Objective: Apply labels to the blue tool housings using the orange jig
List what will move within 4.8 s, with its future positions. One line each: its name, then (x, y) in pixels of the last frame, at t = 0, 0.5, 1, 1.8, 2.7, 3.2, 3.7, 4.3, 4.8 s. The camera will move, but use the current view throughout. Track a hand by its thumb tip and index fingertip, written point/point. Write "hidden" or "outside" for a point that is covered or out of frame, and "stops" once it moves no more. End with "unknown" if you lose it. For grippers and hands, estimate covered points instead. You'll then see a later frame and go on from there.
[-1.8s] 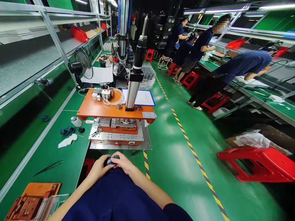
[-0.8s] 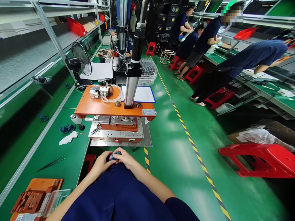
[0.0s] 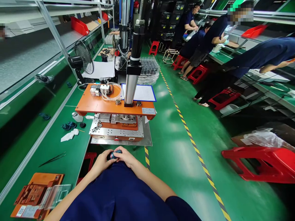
blue tool housing: (115, 154) (116, 154) (117, 154) (112, 149) (128, 123) (130, 123) hidden hidden hidden
blue tool housing: hidden hidden hidden (127, 121) (149, 134) (136, 145) (121, 159) outside outside
left hand: (114, 160)/(114, 152) (114, 159)/(115, 151) (115, 159)/(116, 151) (113, 152)/(111, 147) (130, 124)/(128, 121) unknown
right hand: (113, 153)/(115, 152) (113, 153)/(116, 152) (115, 153)/(117, 152) (127, 121)/(128, 119) (149, 136)/(150, 135) unknown

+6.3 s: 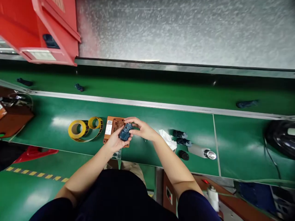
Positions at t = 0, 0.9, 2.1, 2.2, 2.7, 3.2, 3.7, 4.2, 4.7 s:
blue tool housing: (125, 131) (119, 127) stops
black tweezers: (141, 128) (141, 128) (146, 130) (140, 129) (106, 118) (116, 119) (128, 122) stops
clear hinged jig cover: (116, 155) (115, 155) (120, 135) stops
left hand: (124, 125)/(131, 128) (105, 154)/(107, 149) (96, 125)/(96, 121) (96, 127)/(95, 123) (94, 129)/(94, 130) (98, 122)/(99, 121) (105, 126)/(100, 117) (116, 149)/(118, 141) (116, 148)/(118, 141)
right hand: (130, 132)/(125, 123) (113, 135)/(115, 121) (142, 133)/(142, 130) (137, 131)/(136, 128) (101, 121)/(103, 119) (110, 122)/(112, 121) (122, 125)/(123, 125) stops

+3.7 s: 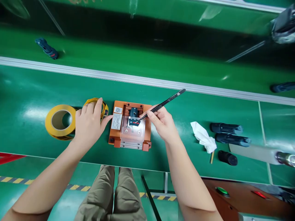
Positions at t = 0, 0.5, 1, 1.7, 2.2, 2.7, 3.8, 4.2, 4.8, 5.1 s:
blue tool housing: (134, 116) (134, 116) (134, 116) (134, 116) (134, 116) (134, 116) (134, 116) (134, 116) (153, 148) hidden
black tweezers: (161, 105) (160, 106) (161, 106) (161, 105) (178, 103) (164, 115) stops
clear hinged jig cover: (133, 131) (133, 131) (133, 131) (133, 131) (136, 130) (135, 166) (127, 158) stops
left hand: (111, 115)/(101, 99) (131, 153)/(134, 140) (131, 152)/(133, 140) (132, 149)/(135, 134) (135, 148)/(138, 129) (130, 166)/(139, 173) (123, 152)/(128, 141) (123, 153)/(127, 141) (120, 159)/(121, 141) unknown
right hand: (148, 112)/(147, 113) (147, 113)/(146, 113) (147, 114)/(147, 113) (147, 113)/(146, 113) (166, 105)/(164, 105) (165, 123)/(166, 116) (139, 132)/(129, 124) (132, 128)/(125, 121) (151, 188)/(165, 158) unknown

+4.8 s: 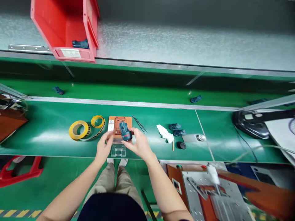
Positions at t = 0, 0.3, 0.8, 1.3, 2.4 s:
blue tool housing: (125, 131) (144, 150) (190, 198) (180, 179) (161, 168)
left hand: (113, 137)/(114, 132) (144, 146)/(143, 133) (217, 201)/(203, 178) (206, 169)/(189, 172) (153, 161)/(163, 142)
right hand: (123, 143)/(127, 132) (150, 165)/(149, 149) (220, 204)/(186, 194) unknown

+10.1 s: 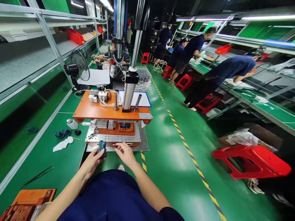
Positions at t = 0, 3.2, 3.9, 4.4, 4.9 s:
blue tool housing: (125, 126) outside outside outside outside
blue tool housing: (31, 130) (31, 130) (29, 141) (11, 211) (19, 218)
left hand: (104, 150)/(106, 148) outside unknown
right hand: (117, 149)/(115, 145) (33, 208)/(35, 208) (16, 147)/(18, 144) outside (25, 220)/outside

